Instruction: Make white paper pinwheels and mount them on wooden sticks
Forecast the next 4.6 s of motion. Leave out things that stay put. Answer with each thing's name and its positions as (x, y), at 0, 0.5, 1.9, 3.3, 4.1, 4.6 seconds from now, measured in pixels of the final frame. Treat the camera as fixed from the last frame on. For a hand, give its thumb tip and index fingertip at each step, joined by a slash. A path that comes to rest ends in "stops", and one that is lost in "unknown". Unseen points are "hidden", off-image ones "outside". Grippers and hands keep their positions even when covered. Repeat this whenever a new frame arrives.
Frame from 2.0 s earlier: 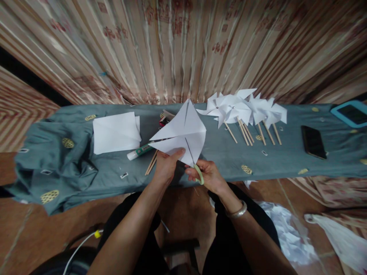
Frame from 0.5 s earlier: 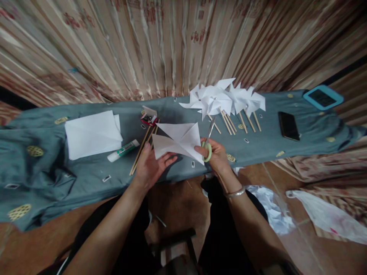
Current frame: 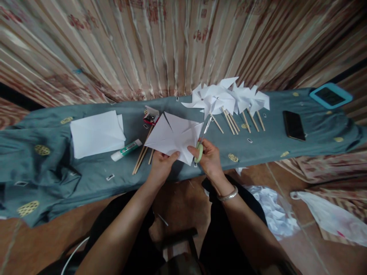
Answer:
white paper square with diagonal slits: (175, 137) (159, 128) (166, 129) (163, 129) (165, 132) (165, 132)
green-handled scissors: (201, 142) (190, 163) (185, 170) (184, 168) stops
left hand: (184, 151)/(177, 143) (166, 142)/(158, 131) (170, 146)/(165, 142) (168, 146)/(164, 140) (170, 148)/(166, 142) (170, 149)/(166, 143)
right hand: (186, 147)/(192, 145) (184, 167)/(182, 167) (177, 177)/(179, 179) (175, 180)/(180, 180) (176, 178)/(179, 177) (175, 179)/(180, 176)

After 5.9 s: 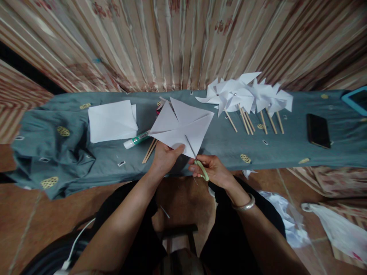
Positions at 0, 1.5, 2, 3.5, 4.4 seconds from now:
white paper square with diagonal slits: (182, 127) (183, 129) (183, 129) (194, 140) (192, 140)
green-handled scissors: (197, 160) (197, 159) (197, 159) (230, 136) (204, 146)
left hand: (185, 145)/(181, 140) (187, 147)/(183, 146) (187, 148)/(183, 147) (194, 151)/(189, 143) (202, 142)/(201, 140)
right hand: (187, 172)/(190, 167) (185, 170)/(196, 170) (185, 169)/(195, 170) (231, 138)/(235, 135) (205, 153)/(204, 142)

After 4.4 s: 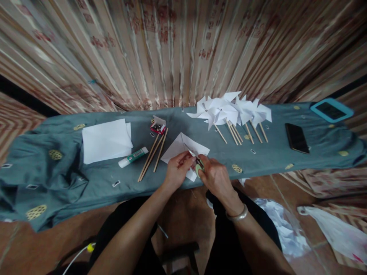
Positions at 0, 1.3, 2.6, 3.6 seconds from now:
green-handled scissors: (197, 161) (220, 150) stops
green and white glue stick: (136, 156) (136, 156) (136, 156) (187, 156)
white glue stick cap: (123, 163) (123, 163) hidden (159, 169)
left hand: (195, 158)/(195, 155) (178, 160)/(181, 161) (133, 164)/(131, 152) (168, 171)/(167, 163)
right hand: (199, 166)/(198, 156) (224, 155)/(225, 152) (193, 148)/(191, 146) (192, 151)/(189, 153)

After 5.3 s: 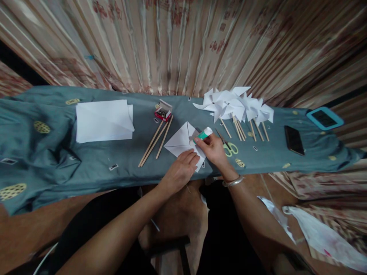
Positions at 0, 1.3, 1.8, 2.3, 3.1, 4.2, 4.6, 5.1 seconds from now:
green and white glue stick: (202, 136) (197, 138) (199, 138) (199, 138) (200, 137) (198, 139) (198, 140) (195, 142)
left hand: (196, 166)/(201, 159) (196, 166)/(201, 158) (197, 166)/(201, 158) (197, 166)/(201, 158) (196, 166)/(202, 159) (186, 150)/(184, 140) (185, 150)/(184, 142) (184, 151)/(183, 143)
right hand: (194, 139)/(199, 141) (190, 143)/(193, 142) (191, 143)/(195, 143) (191, 141)/(196, 141) (190, 141)/(197, 143) (197, 139)/(195, 139) (195, 141)/(194, 140) (190, 144)/(189, 143)

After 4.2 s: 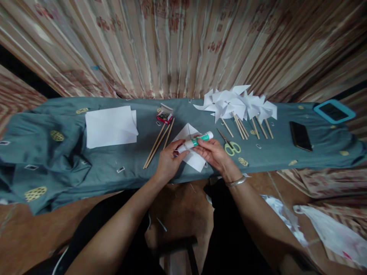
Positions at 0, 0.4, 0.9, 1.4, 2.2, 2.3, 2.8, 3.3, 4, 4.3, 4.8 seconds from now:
green and white glue stick: (200, 140) (199, 140) (197, 143) (157, 139) (144, 141) stops
white glue stick cap: (181, 149) (181, 149) (182, 149) (144, 146) (133, 150) stops
left hand: (188, 151)/(186, 142) (187, 151)/(186, 143) (186, 152)/(185, 145) (152, 147)/(151, 142) (187, 166)/(193, 158) (191, 166)/(195, 159) (191, 158)/(193, 157) (192, 153)/(192, 151) (190, 154)/(195, 150) (191, 154)/(194, 149) (191, 157)/(193, 154)
right hand: (198, 140)/(196, 140) (195, 142)/(195, 141) (191, 145)/(190, 144) (200, 142)/(199, 140) (204, 160)/(196, 154) (204, 160)/(195, 154) (199, 159)/(195, 152) (195, 152)/(195, 153) (196, 153)/(195, 150) (196, 153)/(196, 155) (197, 152)/(196, 154)

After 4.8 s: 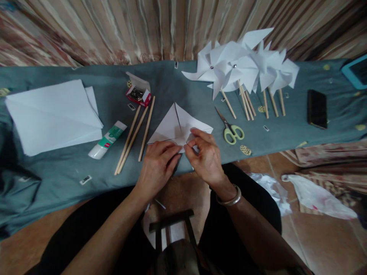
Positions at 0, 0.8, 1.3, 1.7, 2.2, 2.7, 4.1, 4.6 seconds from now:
white paper square with diagonal slits: (181, 134) (181, 134) (181, 134) (181, 134) (181, 135) (180, 135) (182, 137) (184, 141)
right hand: (187, 145)/(186, 148) (185, 145)/(186, 147) (185, 145)/(185, 146) (185, 144)/(184, 146) (184, 144)/(184, 145) (184, 144)/(178, 139) (203, 130)/(201, 118) (210, 142)/(208, 134)

